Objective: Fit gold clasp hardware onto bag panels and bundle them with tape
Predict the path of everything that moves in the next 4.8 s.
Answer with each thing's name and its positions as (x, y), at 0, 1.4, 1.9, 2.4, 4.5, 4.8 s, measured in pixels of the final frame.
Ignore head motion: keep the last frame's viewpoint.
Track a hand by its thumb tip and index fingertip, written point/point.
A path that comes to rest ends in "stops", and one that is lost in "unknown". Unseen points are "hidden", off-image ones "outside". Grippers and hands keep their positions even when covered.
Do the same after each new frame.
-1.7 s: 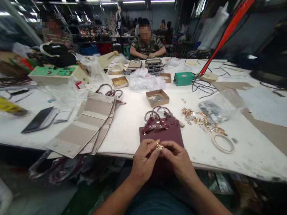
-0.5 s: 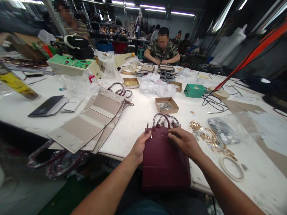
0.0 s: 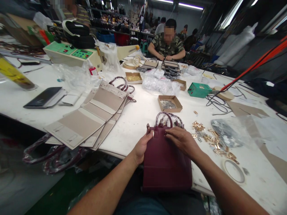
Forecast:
burgundy bag panel with beige lining: (167, 158) (166, 156) (166, 156) (166, 159) hidden (95, 102)
right hand: (167, 136)/(163, 134) (166, 136)/(160, 132) (165, 136)/(160, 133) (163, 138)/(161, 137) (199, 145)/(196, 141) (211, 138)/(209, 135)

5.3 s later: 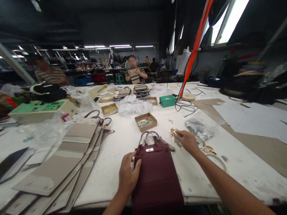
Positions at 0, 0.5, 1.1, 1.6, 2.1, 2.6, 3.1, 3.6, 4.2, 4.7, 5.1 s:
burgundy bag panel with beige lining: (156, 178) (144, 178) (144, 178) (144, 178) (144, 178) (144, 178) (144, 178) (144, 178) (144, 178) (144, 178) (145, 183)
gold twist clasp: (174, 133) (145, 175) (144, 176) (140, 181) (140, 187) (144, 195) (147, 202) (148, 208) (145, 195) (147, 164) (149, 164)
left hand: (139, 160)/(137, 153) (145, 180)/(147, 173) (142, 180)/(143, 176) (141, 186)/(139, 174) (144, 194)/(141, 187) (148, 204)/(144, 195) (150, 213)/(146, 203) outside/(149, 204) (148, 202)/(143, 197) (140, 173)/(135, 158) (144, 162)/(135, 149)
right hand: (175, 136)/(174, 134) (146, 176)/(149, 175) (146, 177)/(146, 176) (142, 184)/(142, 187) (145, 189)/(144, 192) (148, 199)/(149, 203) (149, 209)/(149, 212) (152, 207)/(151, 211) (149, 202)/(147, 194) (146, 166)/(147, 164) (150, 148)/(151, 149)

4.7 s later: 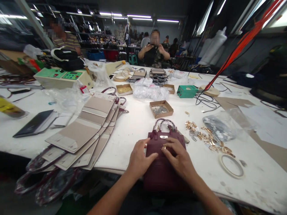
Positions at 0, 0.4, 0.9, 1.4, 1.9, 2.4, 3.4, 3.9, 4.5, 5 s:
burgundy bag panel with beige lining: (165, 160) (166, 164) (171, 176) (167, 173) (164, 170) (164, 168) (167, 170) (168, 171) (167, 172) (167, 174)
gold twist clasp: (164, 148) (168, 148) (173, 148) (167, 145) (163, 144) (163, 144) (163, 144) (164, 145) stops
left hand: (155, 154)/(151, 139) (157, 144)/(149, 131) (160, 147)/(162, 145) (158, 150)/(162, 147) (157, 149)/(160, 146) (157, 148)/(159, 146) (157, 148)/(160, 146) (156, 148)/(160, 146) (157, 150)/(160, 147) (158, 151)/(161, 149)
right hand: (164, 149)/(164, 147) (168, 134)/(168, 134) (174, 148)/(174, 150) (169, 147)/(166, 147) (165, 147)/(161, 146) (166, 146)/(161, 145) (166, 146)/(162, 146) (166, 148)/(162, 146) (163, 148)/(162, 146) (165, 149)/(162, 149)

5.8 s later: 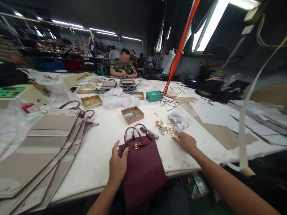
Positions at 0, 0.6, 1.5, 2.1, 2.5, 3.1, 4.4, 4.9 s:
burgundy bag panel with beige lining: (142, 169) (143, 173) (137, 174) (136, 173) (137, 169) (142, 171) (139, 174) (139, 172)
small gold strap fitting: hidden (160, 143) (125, 156) (120, 155) (120, 155) hidden hidden hidden
small gold strap fitting: hidden hidden hidden hidden hidden (173, 135) hidden (144, 138)
left hand: (126, 147)/(119, 141) (125, 150)/(122, 156) (117, 155)/(120, 159) (117, 154)/(122, 155) (119, 151)/(118, 148) (136, 150)/(137, 143) (143, 138)/(146, 137) (139, 145)/(134, 141)
right hand: (174, 138)/(175, 136) (160, 143)/(160, 143) (123, 158)/(126, 158) (120, 157)/(119, 157) (171, 138)/(172, 138) (173, 138)/(171, 136) (138, 148)/(136, 149) (145, 138)/(145, 140)

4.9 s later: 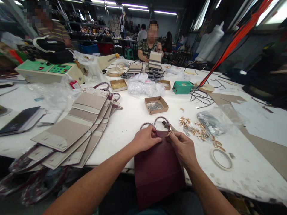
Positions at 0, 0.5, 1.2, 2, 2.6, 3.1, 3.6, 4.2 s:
burgundy bag panel with beige lining: (158, 167) (158, 170) (159, 171) (159, 171) (157, 162) (114, 139) (76, 118) (70, 117)
burgundy bag panel with beige lining: hidden hidden hidden hidden hidden (161, 157) (161, 157) (162, 163)
small gold strap fitting: (169, 134) (168, 144) (169, 148) (169, 146) (168, 138) hidden hidden hidden
left hand: (161, 139)/(156, 133) (160, 145)/(155, 142) (165, 149)/(161, 147) (163, 149)/(164, 152) (138, 158)/(125, 143) unknown
right hand: (171, 134)/(169, 136) (171, 147)/(169, 146) (171, 150)/(171, 152) (171, 148)/(170, 143) (166, 141)/(169, 143) (185, 130)/(183, 129) (201, 134)/(199, 135) (162, 141)/(158, 136)

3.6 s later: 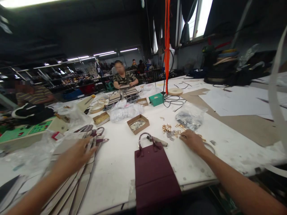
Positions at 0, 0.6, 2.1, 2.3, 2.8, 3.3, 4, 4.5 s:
burgundy bag panel with beige lining: (61, 173) (54, 174) stops
burgundy bag panel with beige lining: (155, 176) (156, 182) (157, 187) stops
small gold strap fitting: hidden (146, 156) (137, 165) (138, 162) (135, 163) stops
left hand: (95, 147)/(92, 142) (141, 161)/(138, 161) (133, 164)/(138, 170) (133, 165)/(138, 171) (133, 165)/(136, 162) (132, 166)/(136, 164) (131, 163)/(135, 167) (132, 164)/(136, 167)
right hand: (181, 136)/(181, 138) (146, 159)/(144, 155) (137, 166)/(139, 166) (137, 167)/(138, 162) (136, 167)/(137, 165) stops

